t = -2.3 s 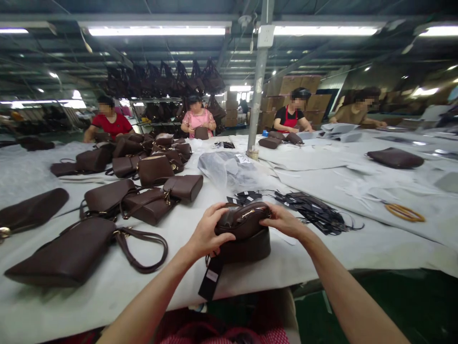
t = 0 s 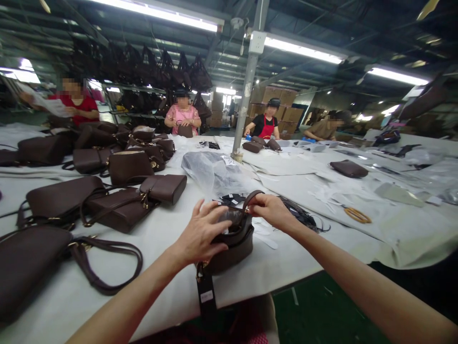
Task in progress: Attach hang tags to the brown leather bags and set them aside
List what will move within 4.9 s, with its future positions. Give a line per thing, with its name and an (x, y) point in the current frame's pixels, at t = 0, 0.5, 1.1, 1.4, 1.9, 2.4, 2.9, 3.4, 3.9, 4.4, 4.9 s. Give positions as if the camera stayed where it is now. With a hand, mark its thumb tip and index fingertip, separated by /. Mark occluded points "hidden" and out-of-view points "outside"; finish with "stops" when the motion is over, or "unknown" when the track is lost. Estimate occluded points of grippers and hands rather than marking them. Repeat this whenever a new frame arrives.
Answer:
brown leather bag with tag: (229, 240) (231, 242) (223, 250) (225, 250) (225, 249) (222, 247) (238, 254) (238, 254) (233, 268) (224, 277) (216, 263)
left hand: (225, 248)/(230, 224) (227, 247)/(226, 212) (237, 221)/(243, 215) (244, 223)/(250, 222) (230, 215)/(228, 221) (234, 218)/(232, 219) (229, 223)/(239, 215) (250, 228)/(249, 229) (238, 238)/(241, 240) (221, 233)/(223, 234) (208, 220)/(212, 221)
right hand: (252, 210)/(246, 208) (252, 214)/(251, 206) (246, 207)/(242, 199) (247, 207)/(245, 200) (241, 204)/(240, 202) (240, 203)/(241, 198) (249, 212)/(251, 208) (257, 228)/(257, 221) (243, 251)/(243, 239) (232, 247)/(237, 248) (224, 242)/(230, 243)

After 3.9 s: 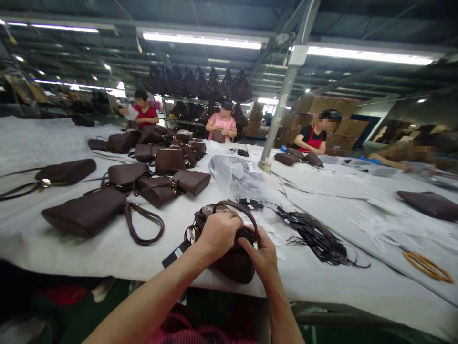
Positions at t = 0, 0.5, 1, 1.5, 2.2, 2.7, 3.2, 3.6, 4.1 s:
brown leather bag with tag: (229, 248) (216, 253) (212, 241) (213, 234) (210, 228) (208, 228) (207, 221) (218, 220) (218, 216)
left hand: (238, 225)/(241, 228) (224, 217)/(226, 219) (217, 206)/(220, 208) (197, 199)/(197, 200) (203, 200)/(201, 200) (205, 201)/(196, 201) (200, 205)/(192, 209) (197, 199)/(198, 201) (210, 202)/(217, 195)
right hand: (241, 238)/(244, 230) (231, 231)/(236, 234) (226, 226)/(232, 230) (234, 230)/(240, 233) (222, 214)/(228, 208) (211, 209)/(216, 207) (213, 208)/(217, 209) (231, 211)/(231, 201) (244, 211)/(242, 199)

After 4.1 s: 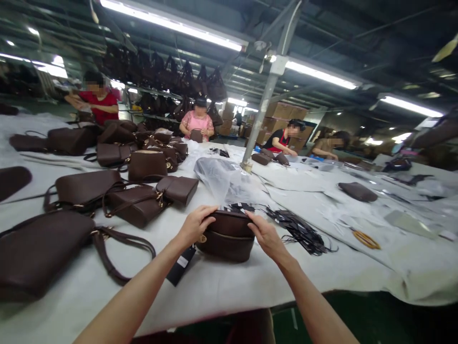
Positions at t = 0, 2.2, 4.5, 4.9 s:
brown leather bag with tag: (226, 236) (317, 193) stops
black hang tag: hidden hidden (309, 212) (234, 284)
left hand: (213, 219)/(219, 209) (164, 254)/(165, 236) (165, 244)/(166, 242) (173, 252)/(179, 253)

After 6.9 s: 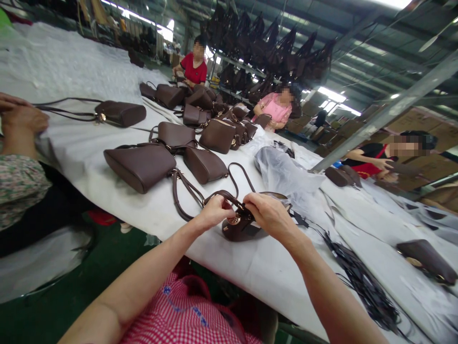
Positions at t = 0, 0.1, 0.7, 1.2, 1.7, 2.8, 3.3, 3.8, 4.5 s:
brown leather bag with long strap: (245, 222) (246, 221) (253, 220) (252, 219) (253, 220) (253, 218) (254, 216) (259, 210) (259, 210)
black hang tag: (250, 230) (257, 234) hidden hidden hidden hidden hidden hidden (250, 176)
left hand: (234, 216)/(236, 207) (227, 216)/(232, 210) (238, 208)/(235, 205) (233, 202)/(233, 203) (234, 202)/(233, 204) (232, 203)/(231, 205) (233, 207)/(233, 204) (225, 200)/(224, 198) (221, 193)/(223, 187)
right hand: (248, 204)/(244, 206) (247, 206)/(244, 208) (237, 205)/(235, 209) (236, 205)/(235, 209) (238, 202)/(235, 206) (239, 201)/(238, 205) (240, 201)/(240, 204) (243, 219)/(227, 212) (242, 183)/(240, 186)

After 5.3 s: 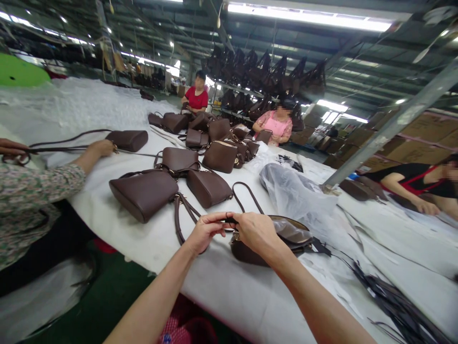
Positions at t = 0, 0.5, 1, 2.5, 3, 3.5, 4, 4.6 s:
brown leather bag with long strap: (266, 243) (272, 248) (280, 266) (298, 273) (286, 271) (290, 278) (287, 272) (282, 267)
black hang tag: (230, 223) (194, 229) (214, 260) stops
left hand: (224, 228)/(231, 217) (191, 232)/(194, 232) (237, 224)/(237, 227) (293, 229)/(294, 214) (244, 152)/(247, 164) (290, 166)/(282, 180) (295, 215)/(286, 208) (288, 201)/(290, 211)
right hand: (240, 226)/(235, 223) (262, 228)/(255, 217) (255, 246)/(253, 239) (419, 181)/(427, 193) (393, 277)/(363, 263) (309, 216)/(299, 197) (287, 178)/(286, 183) (290, 169)/(295, 171)

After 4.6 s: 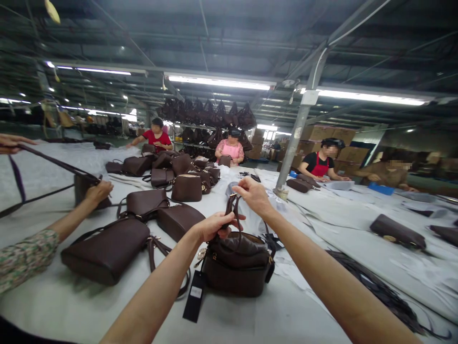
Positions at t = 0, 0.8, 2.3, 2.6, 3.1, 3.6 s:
brown leather bag with long strap: (236, 265) (238, 266) (246, 259) stops
white paper strip: hidden hidden hidden hidden (317, 287) (321, 274)
left hand: (237, 213)/(244, 220) (240, 207)/(234, 218) (250, 230)/(244, 231) (246, 230)/(237, 232) stops
right hand: (233, 188)/(238, 189) (241, 206)/(239, 212) (251, 213)/(248, 211) (295, 241)/(297, 246) (335, 306)/(325, 299) (336, 273)/(337, 277)

